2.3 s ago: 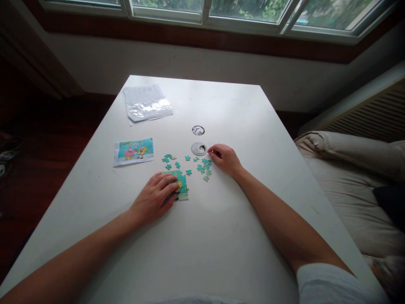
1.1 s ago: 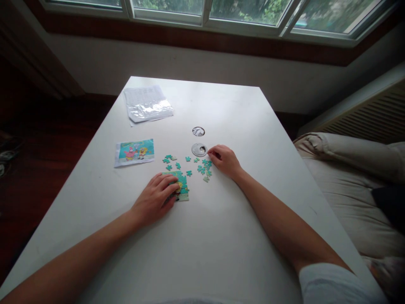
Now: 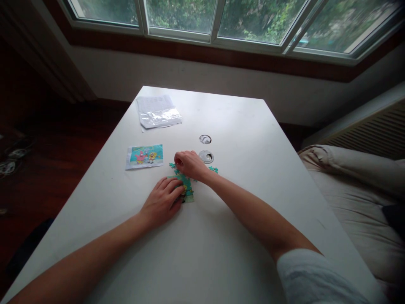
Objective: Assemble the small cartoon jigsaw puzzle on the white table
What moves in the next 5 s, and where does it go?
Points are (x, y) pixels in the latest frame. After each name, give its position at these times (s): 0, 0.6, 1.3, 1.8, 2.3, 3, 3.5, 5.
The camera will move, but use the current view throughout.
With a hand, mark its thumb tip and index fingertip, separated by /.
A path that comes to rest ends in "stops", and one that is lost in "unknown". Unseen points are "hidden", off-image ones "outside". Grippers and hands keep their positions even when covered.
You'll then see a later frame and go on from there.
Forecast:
turquoise jigsaw piece: (176, 162) (195, 187) (195, 190) (194, 191) (195, 191) stops
left hand: (179, 199)/(187, 191) (180, 198)/(187, 190) (181, 199)/(187, 191) (181, 199)/(188, 191) (181, 199)/(187, 191) (184, 207)/(195, 201) stops
right hand: (179, 164)/(176, 163) (198, 188)/(197, 190) (197, 188)/(198, 191) (197, 193)/(196, 192) (199, 189)/(196, 191) (222, 187)/(223, 182) (220, 190)/(216, 190) (189, 166)/(188, 165)

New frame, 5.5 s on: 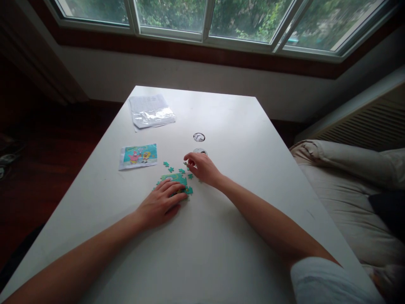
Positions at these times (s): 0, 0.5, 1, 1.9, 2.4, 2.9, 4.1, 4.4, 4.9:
turquoise jigsaw piece: (189, 191) (193, 198) (194, 199) (194, 199) (193, 196) (193, 196) (189, 188) stops
pale green jigsaw piece: (186, 162) (195, 165) (198, 164) stops
right hand: (190, 165)/(185, 162) (198, 169)/(194, 168) (221, 158)/(216, 157) (219, 161)/(214, 160) (216, 163)/(212, 162) (216, 162)/(211, 162) (205, 186)/(206, 184) (204, 186)/(203, 185) (206, 187)/(199, 185)

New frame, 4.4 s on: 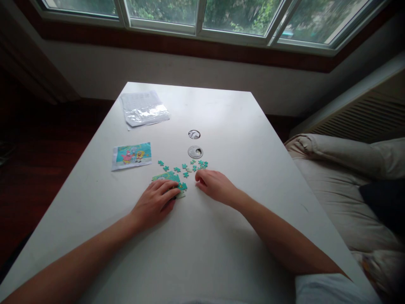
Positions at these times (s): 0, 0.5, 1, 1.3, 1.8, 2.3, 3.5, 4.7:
pale green jigsaw piece: (197, 182) (194, 184) (192, 185) (192, 187) (191, 186) (191, 188) (187, 190) (186, 192)
right hand: (200, 184)/(198, 183) (201, 185)/(194, 183) (198, 184)/(191, 186) (196, 190)/(191, 187) (194, 185)/(191, 185) (195, 188)/(192, 186) (192, 195)/(189, 192) (191, 198)/(187, 194)

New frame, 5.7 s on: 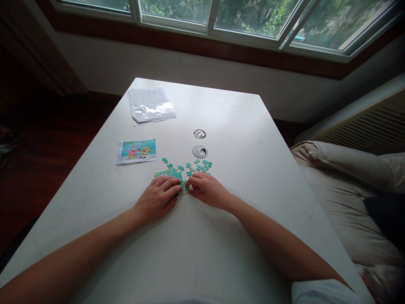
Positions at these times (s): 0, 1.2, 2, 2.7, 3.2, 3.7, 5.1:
partly assembled cartoon jigsaw puzzle: (170, 184) (171, 186) (178, 188) stops
turquoise jigsaw piece: hidden (210, 164) (210, 164) (210, 164) (210, 168) (200, 166) (194, 170)
left hand: (175, 197)/(184, 190) (182, 213)/(192, 206) (184, 219)/(197, 206) (185, 221)/(197, 206) (185, 219)/(197, 207) (186, 223)/(198, 210) (188, 239)/(200, 228)
right hand: (191, 191)/(188, 190) (216, 157)/(215, 157) (213, 164)/(212, 162) (211, 167)/(209, 164) (211, 170)/(214, 169) (202, 169)/(201, 167) (196, 174)/(195, 172)

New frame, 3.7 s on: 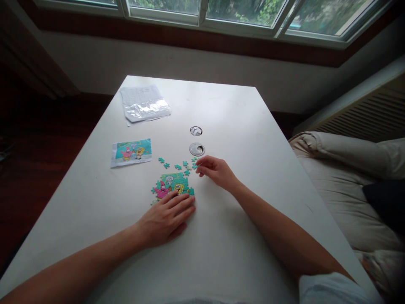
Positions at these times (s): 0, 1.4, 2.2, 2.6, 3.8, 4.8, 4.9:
turquoise jigsaw piece: (196, 165) (191, 169) (189, 172) (188, 173) (170, 183) (160, 189) (160, 190)
left hand: (185, 224)/(196, 210) (187, 240)/(199, 228) (186, 236)/(199, 220) (186, 242)/(200, 224) (169, 186)/(172, 182) (158, 193)/(162, 192) (158, 193)/(161, 193)
right hand: (198, 168)/(197, 166) (193, 173)/(191, 170) (194, 175)/(189, 174) (191, 177)/(189, 174) (183, 190)/(182, 190) stops

